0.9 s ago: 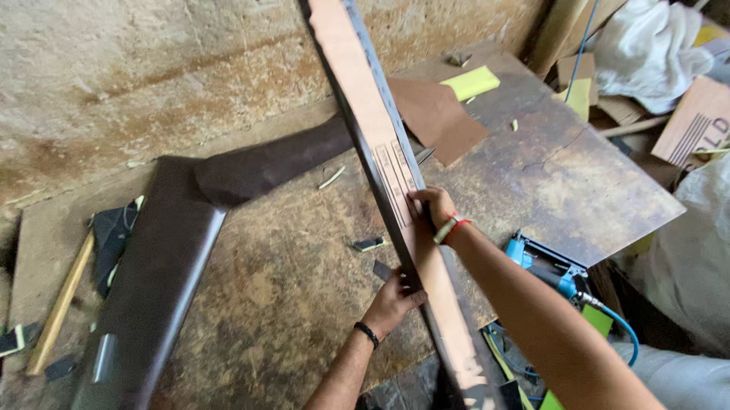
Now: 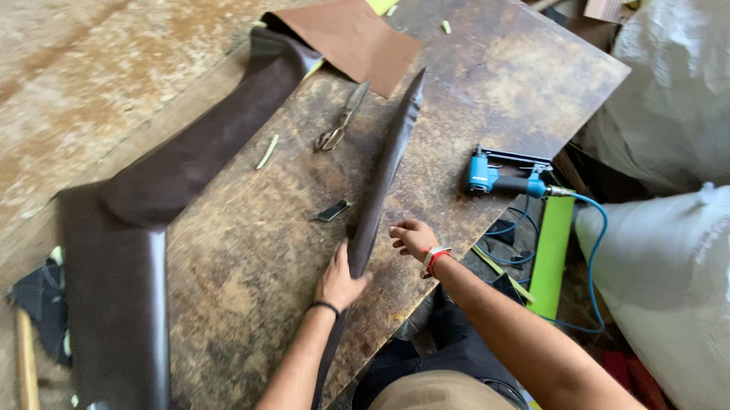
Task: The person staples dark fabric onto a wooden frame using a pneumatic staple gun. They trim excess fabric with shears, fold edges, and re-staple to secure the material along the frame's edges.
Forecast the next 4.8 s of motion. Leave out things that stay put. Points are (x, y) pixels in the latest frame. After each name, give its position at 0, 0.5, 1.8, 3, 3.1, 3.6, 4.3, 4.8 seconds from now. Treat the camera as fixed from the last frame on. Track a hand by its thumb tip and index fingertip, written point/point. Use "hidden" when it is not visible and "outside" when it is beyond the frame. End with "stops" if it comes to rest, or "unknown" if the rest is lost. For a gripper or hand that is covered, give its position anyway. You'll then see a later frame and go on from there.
long wooden panel covered in dark leather: (362, 246) (387, 208) (395, 212) (380, 217) (380, 219) (380, 221) (388, 225) (386, 216)
blue pneumatic staple gun: (505, 174) (505, 174) (505, 174) (448, 109) (447, 109) (441, 125) (476, 140) (476, 140)
left hand: (368, 270)/(345, 233) (389, 227)/(375, 187) (420, 154)/(407, 122) (405, 155)/(400, 112) (403, 156)/(400, 115) (404, 157)/(399, 114) (428, 154)/(406, 118) (413, 139)/(405, 125)
right hand: (389, 227)/(389, 228) (421, 139)/(416, 150) (427, 137)/(417, 143) (443, 131)/(450, 117) (443, 131)/(450, 116) (436, 147)/(444, 136) (433, 169)/(440, 162) (419, 167)/(405, 172)

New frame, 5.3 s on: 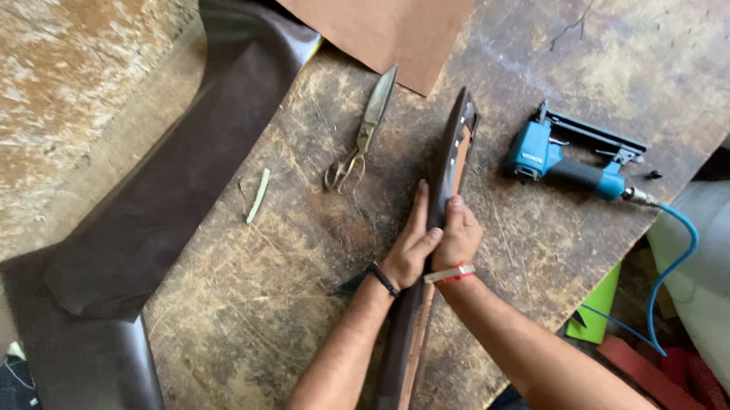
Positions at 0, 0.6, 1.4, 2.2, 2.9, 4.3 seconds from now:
long wooden panel covered in dark leather: (423, 279) (415, 290) (407, 286) (413, 289) (454, 245) (442, 259)
blue pneumatic staple gun: (570, 156) (570, 156) (497, 170) (503, 190) (571, 176) (571, 176)
left hand: (436, 225)/(422, 182) (446, 218)/(430, 165) (428, 210)/(419, 158) (432, 227)/(427, 161) (458, 222)/(440, 186) (462, 223)/(444, 168)
right hand: (457, 199)/(439, 203) (512, 180)/(526, 183) (487, 188)/(504, 174) (501, 214)/(515, 202) (481, 181)/(465, 196) (501, 198)/(518, 185)

